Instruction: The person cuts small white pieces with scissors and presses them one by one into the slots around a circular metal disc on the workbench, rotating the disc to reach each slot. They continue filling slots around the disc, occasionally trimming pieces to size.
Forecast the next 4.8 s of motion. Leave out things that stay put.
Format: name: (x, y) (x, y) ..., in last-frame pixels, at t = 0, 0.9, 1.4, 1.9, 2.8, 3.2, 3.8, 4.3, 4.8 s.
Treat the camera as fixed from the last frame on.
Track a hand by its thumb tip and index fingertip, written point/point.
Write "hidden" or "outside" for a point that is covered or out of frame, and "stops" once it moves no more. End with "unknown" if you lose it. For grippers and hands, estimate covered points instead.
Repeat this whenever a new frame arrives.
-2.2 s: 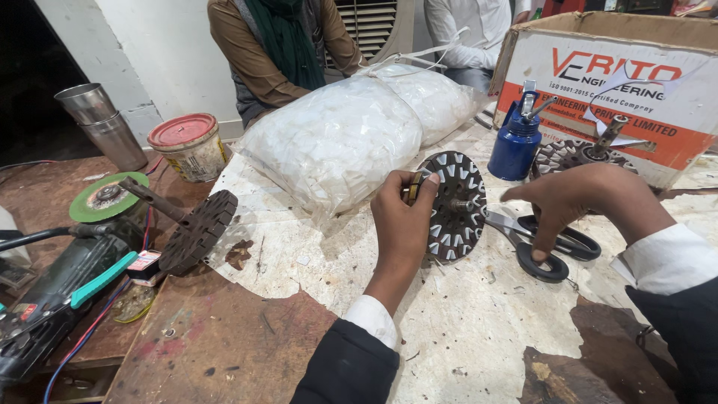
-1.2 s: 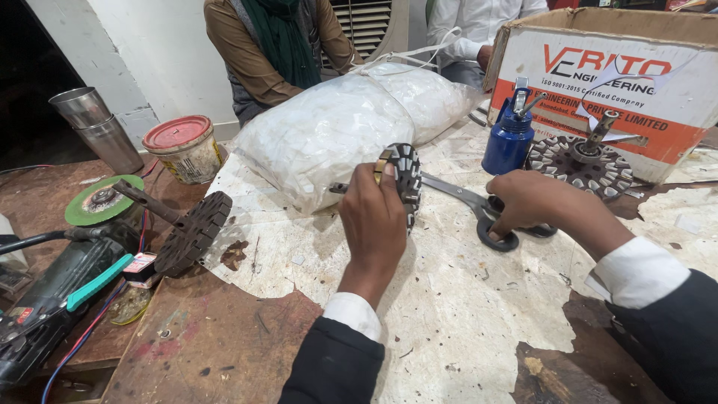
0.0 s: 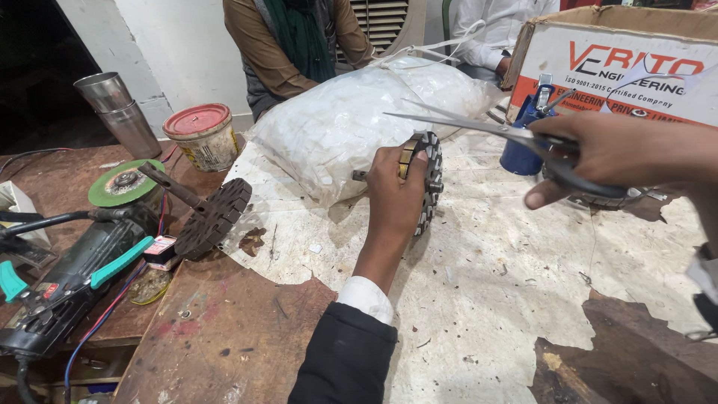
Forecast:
slotted metal stator disc with shaft and white inserts: (422, 182) (433, 175) (442, 172) (433, 176) (466, 177) (451, 172) (414, 199) (416, 204) (422, 197)
black-handled scissors: (522, 138) (520, 147) (535, 112) (530, 169) (566, 94) (539, 219) (576, 218) stops
left hand: (421, 155)/(422, 150) (441, 159)/(436, 143) (449, 161)/(445, 141) (446, 161)/(439, 146) (483, 181)/(475, 147) (467, 171)/(456, 142) (379, 153)/(402, 156) (385, 154)/(396, 159) (384, 166)/(395, 167)
right hand: (516, 205)/(537, 136) (525, 219)/(550, 157) (509, 164)/(527, 112) (529, 247)/(534, 154) (549, 167)/(567, 109) (555, 244)/(547, 212) (416, 146)/(406, 151) (407, 149)/(402, 155) (427, 147)/(409, 153)

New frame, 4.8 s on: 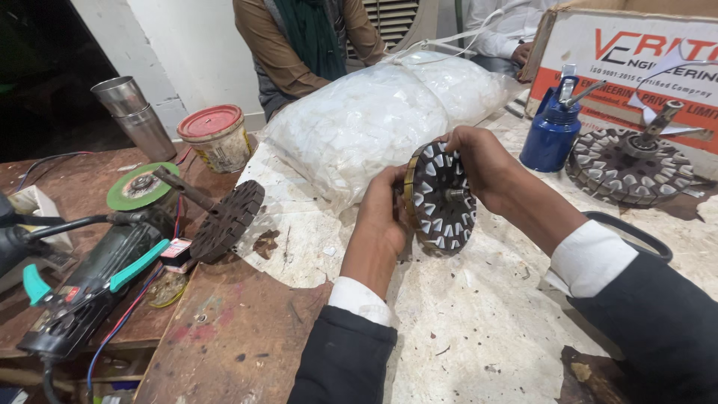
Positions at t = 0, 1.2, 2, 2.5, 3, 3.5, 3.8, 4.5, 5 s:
left hand: (399, 166)/(411, 168) (424, 148)/(417, 160) (411, 183)/(405, 175) (432, 195)/(428, 193) (433, 195)/(427, 190) (429, 206)/(424, 189) (429, 203)/(427, 188) (420, 205)/(422, 192) (422, 207)/(421, 196)
right hand: (446, 147)/(426, 152) (436, 153)/(419, 158) (448, 159)/(434, 166) (450, 163)/(434, 162) (456, 126)/(461, 119) (453, 133)/(457, 123) (466, 117)/(452, 130) (457, 140)/(464, 162) (457, 142)/(462, 160)

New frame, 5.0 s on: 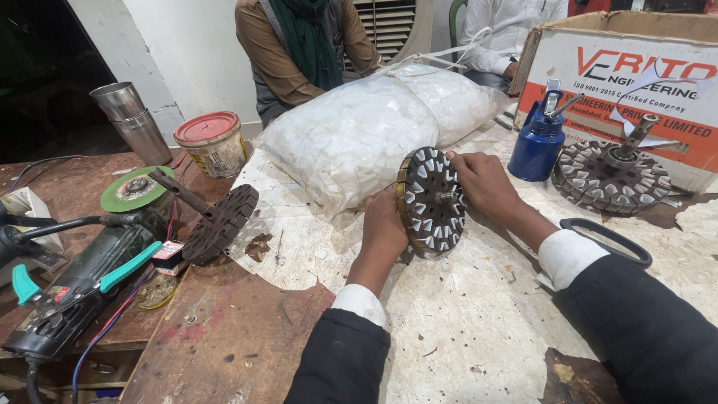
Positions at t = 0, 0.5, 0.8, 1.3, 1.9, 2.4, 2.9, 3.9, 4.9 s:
slotted metal stator disc with shaft and white inserts: (432, 202) (432, 201) (430, 202) (418, 189) (428, 202) stops
left hand: (411, 212)/(411, 201) (413, 208)/(412, 197) (410, 203)/(414, 196) (404, 210)/(405, 197) (409, 197)/(409, 192) (334, 193)/(328, 182) (343, 201)/(332, 193) (335, 181)/(328, 182) (389, 135)/(401, 147)
right hand: (444, 148)/(450, 167) (446, 150)/(450, 169) (434, 151)/(435, 164) (419, 247)/(441, 253) (472, 83)/(474, 103) (434, 126)/(439, 148) (437, 138)/(436, 148) (438, 140)/(439, 151) (403, 139)/(394, 136)

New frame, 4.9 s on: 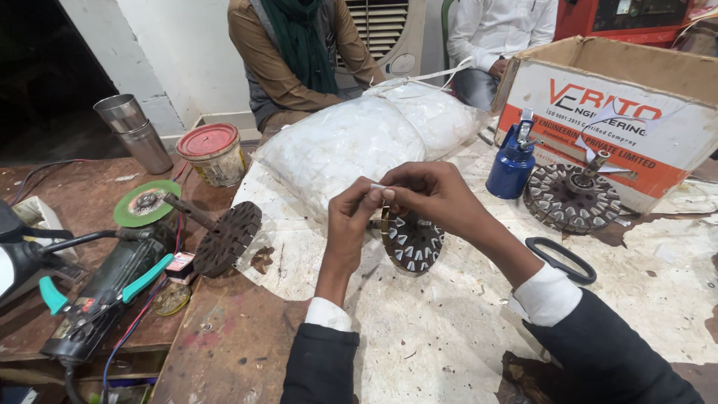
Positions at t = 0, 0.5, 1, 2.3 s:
small white insulation piece: (380, 187) (393, 192) (398, 197) (397, 191)
left hand: (378, 191)/(388, 198) (387, 188)/(392, 193) (395, 188)/(394, 192) (395, 189)/(392, 183)
right hand: (389, 194)/(382, 187) (397, 191)/(387, 187) (403, 198)/(400, 195) (407, 193)/(402, 183)

